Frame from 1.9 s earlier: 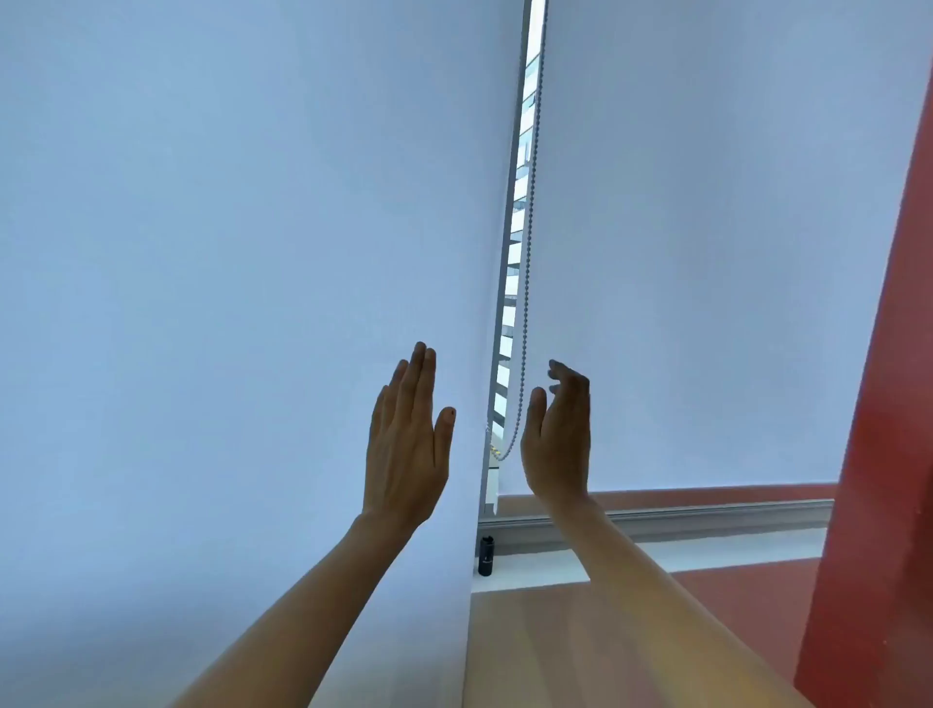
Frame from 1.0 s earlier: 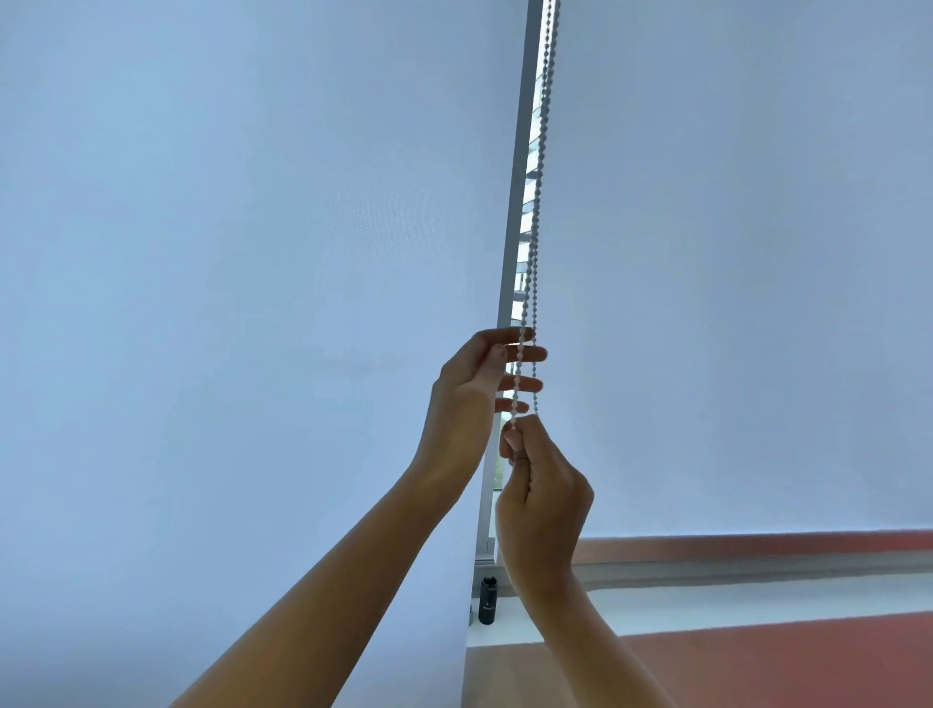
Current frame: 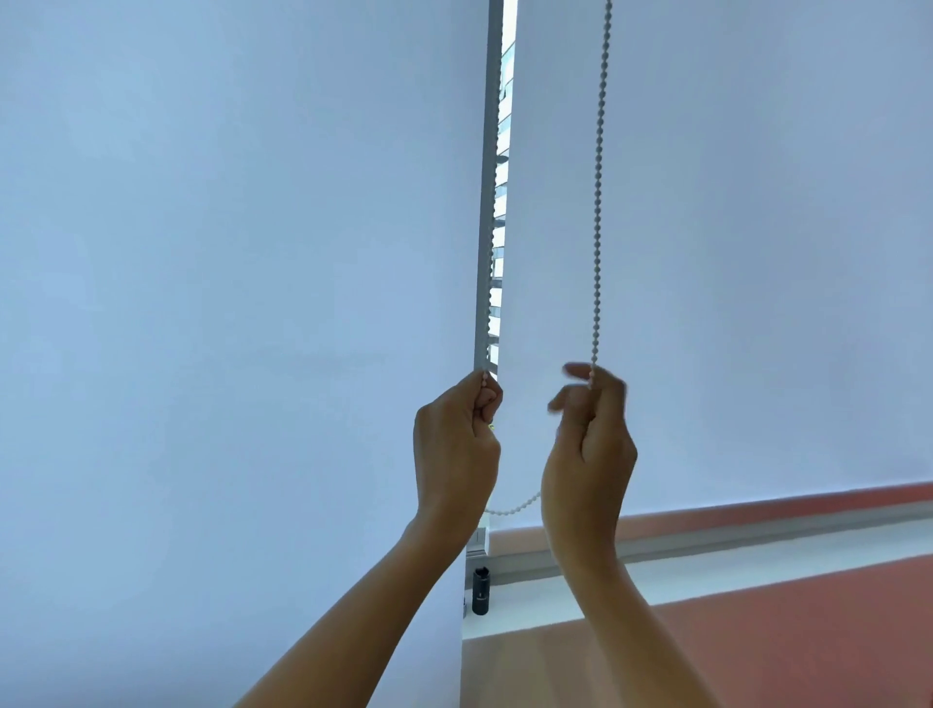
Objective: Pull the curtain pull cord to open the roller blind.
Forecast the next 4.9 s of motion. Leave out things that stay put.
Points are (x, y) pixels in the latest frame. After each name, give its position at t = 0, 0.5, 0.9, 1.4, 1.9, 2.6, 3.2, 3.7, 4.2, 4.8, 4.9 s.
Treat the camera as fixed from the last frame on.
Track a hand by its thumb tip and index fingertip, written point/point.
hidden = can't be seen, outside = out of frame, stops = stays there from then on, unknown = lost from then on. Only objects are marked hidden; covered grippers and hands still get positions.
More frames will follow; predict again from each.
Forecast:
white beaded pull cord loop: (596, 263) (497, 257) (432, 272) (487, 262) (476, 279) (474, 297) (485, 271) (481, 250) (492, 220) (462, 246) (464, 277)
white roller blind with labelled bottom bar: (241, 336) (241, 336) (241, 336) (242, 329) (237, 380) (240, 382) (231, 358) (243, 328) (251, 357) (235, 379) (227, 386)
left hand: (460, 418)/(483, 419) (459, 425)/(484, 435) (404, 420)/(431, 421) (419, 347)/(436, 307) (467, 302)/(451, 369) (465, 389)/(483, 451) (462, 444)/(457, 505) (418, 267)/(507, 295) (494, 235)/(474, 310) (456, 264)/(461, 337) (459, 296)/(482, 368)
right hand: (580, 389)/(576, 370) (535, 325)/(539, 292) (520, 322)/(489, 331) (507, 423)/(480, 438) (489, 475)/(465, 486) (527, 314)/(500, 320) (509, 193)/(509, 263) (481, 340)/(454, 388) (485, 413)/(462, 468) (534, 331)/(506, 323) (541, 311)/(511, 308)

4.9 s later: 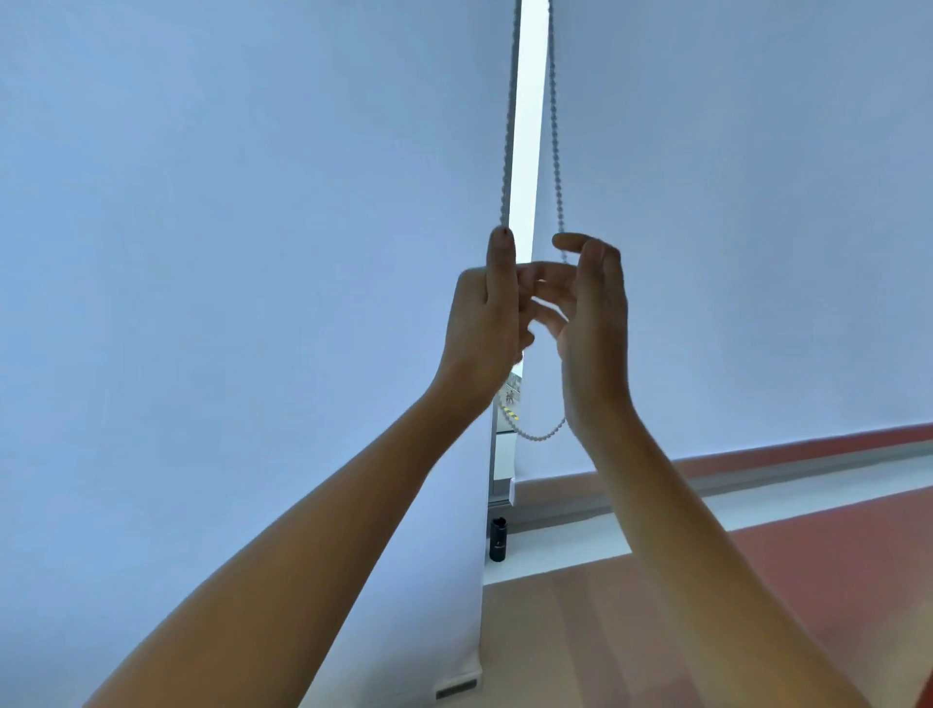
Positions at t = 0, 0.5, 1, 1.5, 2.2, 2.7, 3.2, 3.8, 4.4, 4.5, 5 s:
white beaded pull cord loop: (506, 212) (506, 249) (499, 197) (552, 150) (536, 177) (529, 228) (534, 241) (573, 255) (547, 230) (551, 232) (581, 175)
white roller blind with labelled bottom bar: (248, 336) (217, 342) (228, 312) (239, 306) (255, 309) (265, 305) (235, 273) (226, 251) (230, 211) (231, 200) (223, 164)
left hand: (502, 232)/(528, 311) (503, 396)/(492, 467) (507, 391)/(486, 451) (438, 226)/(537, 269) (540, 188)/(520, 274) (525, 262)/(531, 340) (537, 398)/(517, 460) (508, 348)/(540, 421) (523, 148)/(631, 230) (550, 140)/(591, 234) (572, 147)/(552, 235)
right hand: (589, 248)/(552, 247) (511, 171)/(471, 196) (550, 44)/(559, 131) (548, 175)/(542, 262) (521, 394)/(529, 453) (587, 306)/(548, 339) (554, 191)/(544, 215) (598, 155)/(608, 146) (555, 425)/(529, 433) (559, 449)/(530, 456) (558, 433)/(542, 457)

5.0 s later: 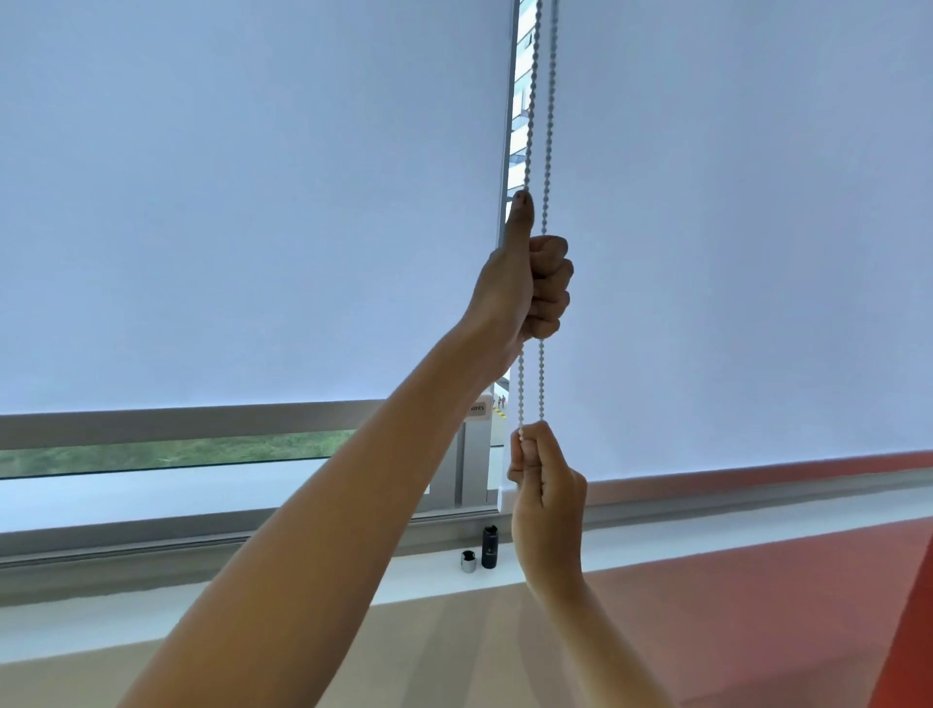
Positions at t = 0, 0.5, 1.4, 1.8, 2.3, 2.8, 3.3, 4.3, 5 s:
white beaded pull cord loop: (545, 219) (569, 238) (519, 260) (488, 215) (523, 190) (513, 259) (537, 222) (527, 269) (556, 296)
white roller blind with labelled bottom bar: (251, 212) (276, 229) (271, 189) (275, 174) (269, 167) (271, 119) (290, 142) (314, 51) (364, 26)
left hand: (536, 197)/(519, 268) (542, 210)/(532, 281) (521, 377)/(503, 432) (513, 372)/(498, 428) (448, 270)/(529, 290) (509, 218)/(512, 288) (538, 231)/(526, 299) (529, 408)/(519, 475) (520, 362)/(581, 426)
right hand: (531, 440)/(513, 460) (543, 413)/(524, 429) (506, 121)/(519, 172) (540, 116)/(549, 180) (519, 213)/(505, 277) (492, 409)/(489, 457) (513, 398)/(495, 453) (526, 165)/(531, 178) (579, 145)/(574, 213)

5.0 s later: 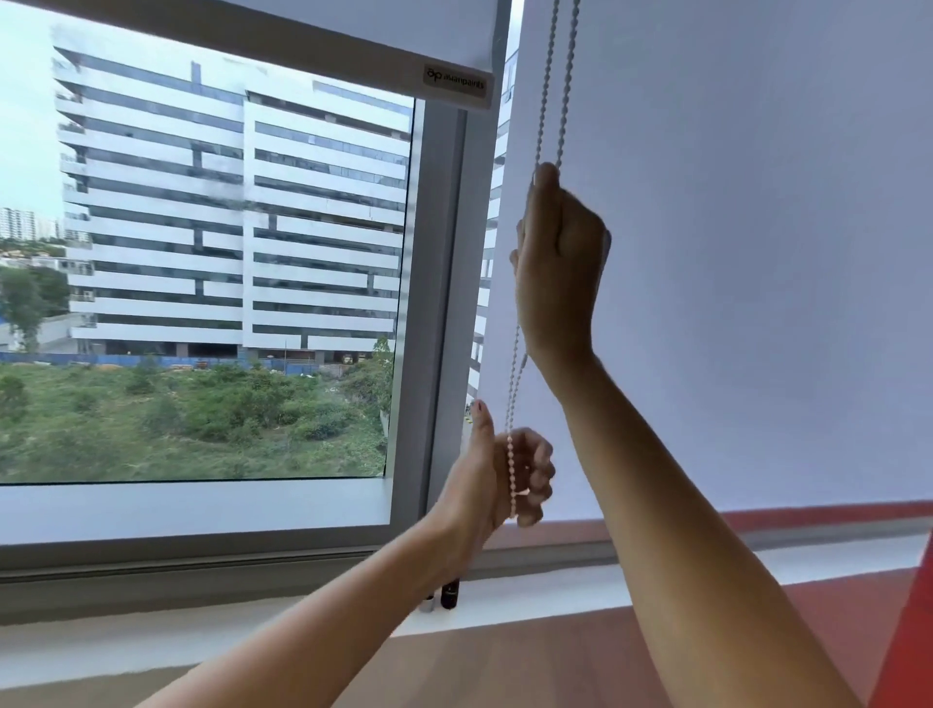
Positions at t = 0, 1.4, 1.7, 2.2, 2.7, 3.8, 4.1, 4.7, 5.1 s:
white beaded pull cord loop: (519, 328) (483, 276) (483, 316) (488, 307) (467, 302) (480, 291) (475, 342) (482, 260) (481, 303)
left hand: (482, 394)/(541, 468) (470, 284)/(466, 352) (470, 360)/(468, 427) (468, 439)/(455, 504) (458, 423)/(443, 473) (487, 240)/(508, 301) (486, 189)/(479, 261) (484, 277)/(476, 346) (471, 420)/(461, 493)
right hand: (549, 174)/(540, 243) (481, 453)/(482, 435) (525, 381)/(520, 365) (484, 174)/(473, 210) (504, 158)/(492, 223) (456, 436)/(457, 495) (458, 439)/(458, 496) (518, 413)/(493, 433) (531, 380)/(508, 399)

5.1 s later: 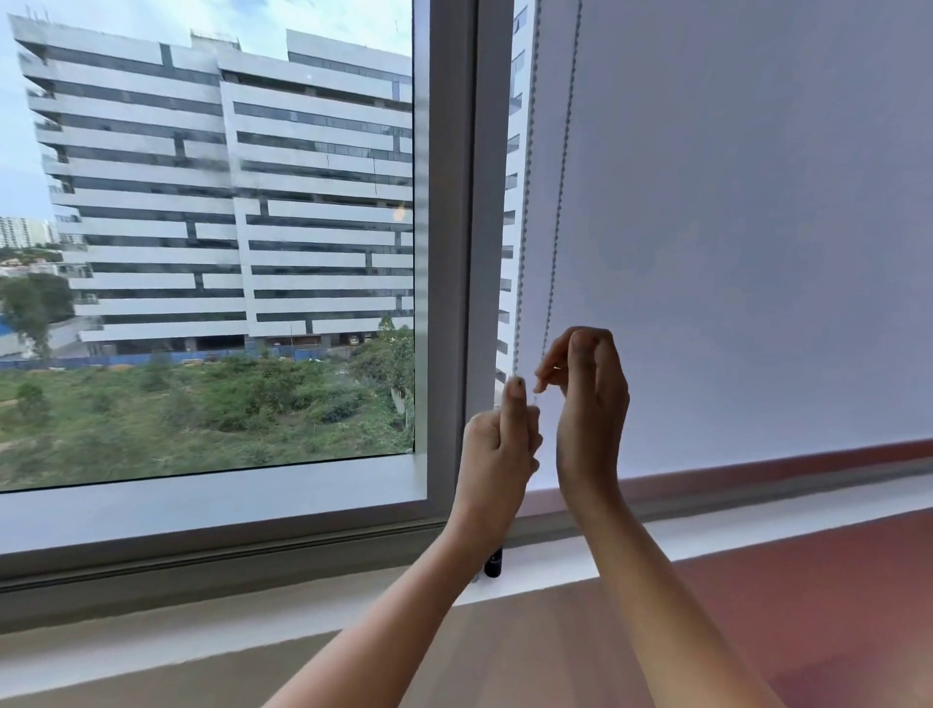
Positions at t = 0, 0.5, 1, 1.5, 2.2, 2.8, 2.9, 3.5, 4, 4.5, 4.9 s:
white beaded pull cord loop: (522, 255) (535, 229) (535, 242) (521, 186) (550, 180) (557, 156) (559, 162) (524, 215) (544, 289) (576, 188) (573, 233)
left hand: (518, 385)/(516, 463) (529, 420)/(512, 489) (515, 404)/(504, 474) (438, 277)/(517, 304) (540, 155)/(538, 228) (554, 175)/(554, 251) (554, 183)/(555, 261) (512, 429)/(503, 494) (509, 421)/(494, 486) (477, 334)/(528, 341) (532, 269)/(598, 306)
right hand: (580, 336)/(554, 360) (544, 160)/(506, 174) (566, 53)/(567, 136) (515, 243)/(495, 311) (533, 362)/(531, 428) (583, 334)/(532, 391) (600, 309)/(533, 347) (535, 184)/(511, 213) (597, 81)/(571, 180) (579, 244)/(532, 315) (564, 435)/(546, 486)

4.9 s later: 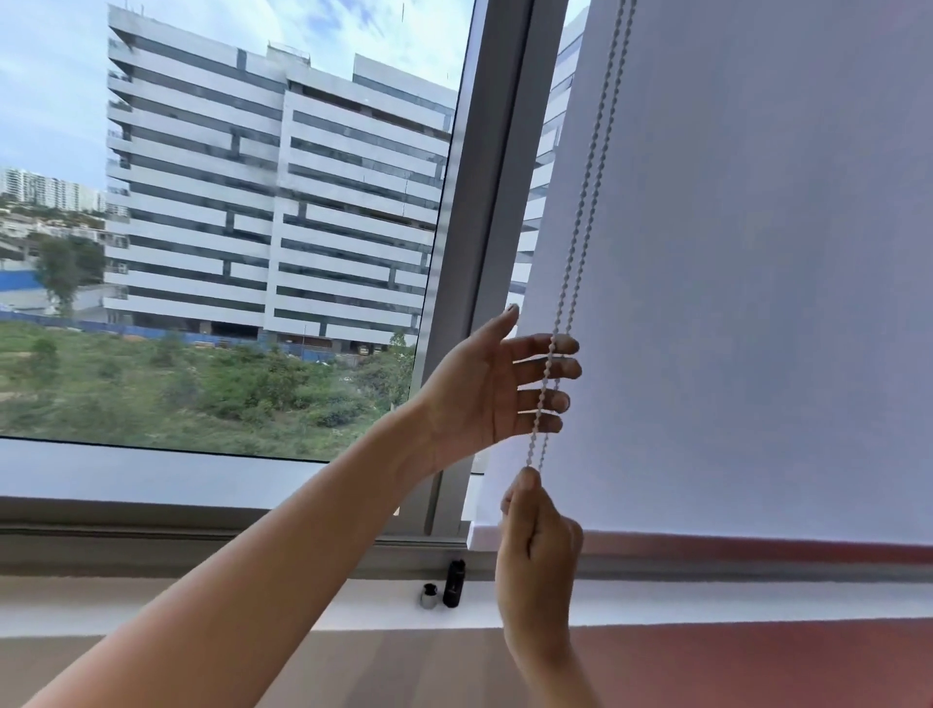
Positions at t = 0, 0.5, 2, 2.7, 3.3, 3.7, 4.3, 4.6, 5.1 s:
white beaded pull cord loop: (566, 285) (576, 279) (511, 268) (522, 272) (536, 256) (528, 273) (524, 281) (513, 320) (548, 217)
left hand: (525, 310)/(579, 355) (570, 292)/(560, 372) (497, 431)/(474, 500) (500, 277)/(545, 316) (536, 273)/(515, 342) (523, 303)/(512, 372) (492, 438)/(472, 493) (491, 438)/(471, 491) (458, 412)/(469, 459)
right hand: (529, 469)/(506, 516) (534, 472)/(517, 524) (576, 181)/(537, 224) (490, 410)/(472, 436) (492, 409)/(470, 420) (541, 382)/(512, 400) (547, 252)/(517, 271) (540, 191)/(527, 246) (540, 240)/(518, 284)

